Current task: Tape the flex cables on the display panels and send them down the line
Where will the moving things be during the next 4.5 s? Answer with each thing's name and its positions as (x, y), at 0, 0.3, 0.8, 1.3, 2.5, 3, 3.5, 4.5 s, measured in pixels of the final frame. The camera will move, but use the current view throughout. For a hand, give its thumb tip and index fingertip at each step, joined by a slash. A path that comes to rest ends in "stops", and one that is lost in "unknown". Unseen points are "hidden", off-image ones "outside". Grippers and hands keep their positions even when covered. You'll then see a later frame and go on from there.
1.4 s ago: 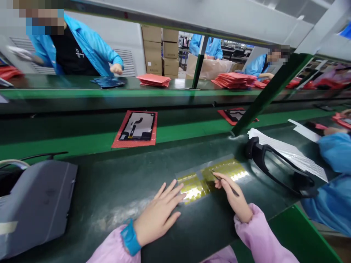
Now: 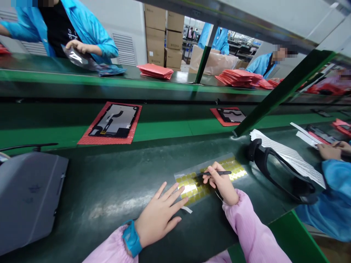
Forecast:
black tweezers: (216, 173) (214, 171) (212, 173) (211, 128) (192, 211) (184, 232) (175, 247) (173, 250)
display panel on red bubble sleeve: (231, 115) (231, 115) (231, 115) (221, 114) (153, 191) (123, 231) (126, 220) (131, 214)
white tape strip: (186, 210) (187, 209) (186, 209) (185, 209) (100, 198) outside outside outside
right hand: (207, 166)/(211, 174) (205, 166)/(208, 172) (203, 167)/(206, 174) (205, 131)/(206, 130) (175, 229)/(176, 215) (176, 229)/(180, 233) (162, 247)/(170, 252) (158, 250)/(166, 255)

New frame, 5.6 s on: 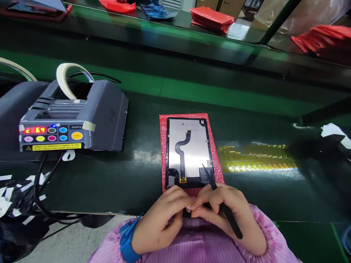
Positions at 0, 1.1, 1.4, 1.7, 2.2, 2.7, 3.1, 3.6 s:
black tweezers: (222, 202) (190, 136) (215, 126) (211, 143) (218, 75) (276, 131) (275, 153) (276, 153)
display panel on red bubble sleeve: (189, 153) (188, 155) (190, 156) (186, 150) (192, 81) (128, 70) stops
white tape strip: (188, 210) (172, 145) (171, 143) (171, 143) (171, 143) hidden hidden hidden
left hand: (180, 210)/(200, 209) (169, 165)/(175, 157) (175, 177)/(173, 157) (177, 178)/(171, 153) (166, 166)/(164, 148) (167, 165)/(172, 151) (216, 189)/(230, 178) (218, 191)/(230, 179)
right hand: (196, 213)/(219, 220) (174, 140)/(186, 139) (203, 125)/(213, 128) (199, 150)/(211, 145) (205, 75)/(220, 75) (266, 118)/(252, 122) (266, 145)/(264, 150) (264, 144)/(265, 152)

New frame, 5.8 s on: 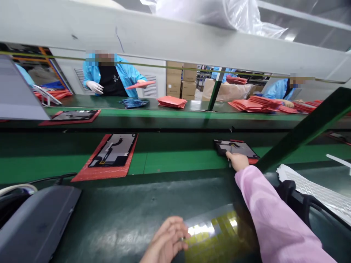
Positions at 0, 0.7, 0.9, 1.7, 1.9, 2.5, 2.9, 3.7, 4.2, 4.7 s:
black tweezers: hidden (236, 226) (225, 221) (206, 231) (189, 239) outside outside outside outside outside
display panel on red bubble sleeve: (236, 150) (177, 214) (160, 217) outside outside outside outside outside stops
left hand: (176, 224)/(181, 218) (157, 234)/(158, 219) (137, 255)/(142, 230) outside outside outside outside outside outside outside
right hand: (231, 159)/(228, 158) (216, 217)/(225, 220) (212, 213)/(220, 212) (188, 232)/(209, 222) (172, 240)/(190, 230) outside outside outside outside outside

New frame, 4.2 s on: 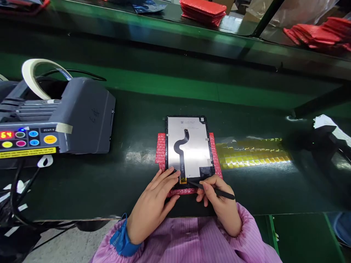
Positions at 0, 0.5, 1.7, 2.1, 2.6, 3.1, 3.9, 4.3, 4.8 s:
black tweezers: (213, 190) (212, 190) (220, 190) (221, 192) (205, 188) (197, 185) (207, 190) (189, 141) (188, 133)
display panel on red bubble sleeve: (188, 150) (188, 150) (188, 152) (188, 155) (188, 155) (188, 155) (188, 155) (184, 156) (184, 152)
white tape strip: hidden hidden hidden (45, 166) (143, 186) (173, 201) (176, 201) (176, 161) (175, 151)
left hand: (177, 193)/(182, 178) (177, 193)/(182, 178) (181, 197)/(187, 178) (31, 180)/(44, 175) (130, 197)/(135, 197) (168, 216)/(174, 218) (174, 202)/(177, 202) (158, 174)/(166, 167) (167, 168)/(176, 158)
right hand: (202, 183)/(200, 189) (201, 182)/(200, 189) (214, 184)/(210, 180) (214, 186)/(205, 187) (188, 196)/(192, 194) (171, 208)/(189, 196) (182, 209)/(206, 200) (172, 156)/(188, 146) (171, 144)/(184, 139)

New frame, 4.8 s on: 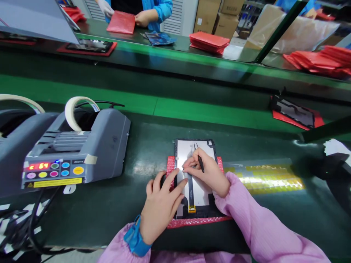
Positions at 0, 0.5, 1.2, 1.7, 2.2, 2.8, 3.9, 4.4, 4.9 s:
black tweezers: (199, 159) (233, 167) (212, 98) (238, 103) (263, 107) (285, 183) (264, 195) (216, 223) (212, 226)
display panel on red bubble sleeve: (196, 179) (199, 180) (194, 87) (103, 101) stops
display panel on red bubble sleeve: (295, 113) (295, 113) (295, 113) (279, 103) (259, 103) (203, 174) (193, 179) (187, 177) (184, 176)
left hand: (177, 192)/(186, 181) (187, 213)/(189, 188) (175, 193)/(177, 173) unknown
right hand: (183, 169)/(196, 164) (220, 160)/(232, 163) (203, 99)/(212, 97) (252, 112)/(250, 109) (256, 114)/(257, 114) (282, 181)/(261, 178) (247, 186)/(247, 195) (199, 215)/(202, 222) (194, 215)/(198, 223)

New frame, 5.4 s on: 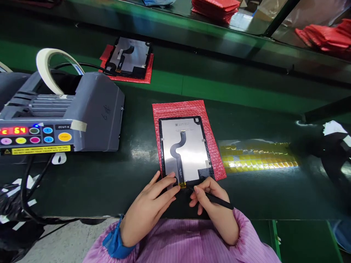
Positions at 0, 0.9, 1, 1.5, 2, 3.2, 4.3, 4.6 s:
black tweezers: (211, 197) (223, 212) (223, 212) (221, 218) (218, 227) (215, 205) (187, 142) (187, 140)
white tape strip: hidden (51, 162) (50, 163) (119, 186) (170, 193) (185, 211) (171, 159) (170, 154)
left hand: (170, 197)/(184, 187) (106, 181)/(110, 168) (61, 178)/(70, 170) (112, 191)/(117, 190) (166, 196)/(170, 201) (176, 216)/(185, 215) (152, 183)/(168, 175) (158, 173)/(172, 163)
right hand: (193, 187)/(196, 195) (213, 201)/(203, 200) (212, 201)/(202, 201) unknown

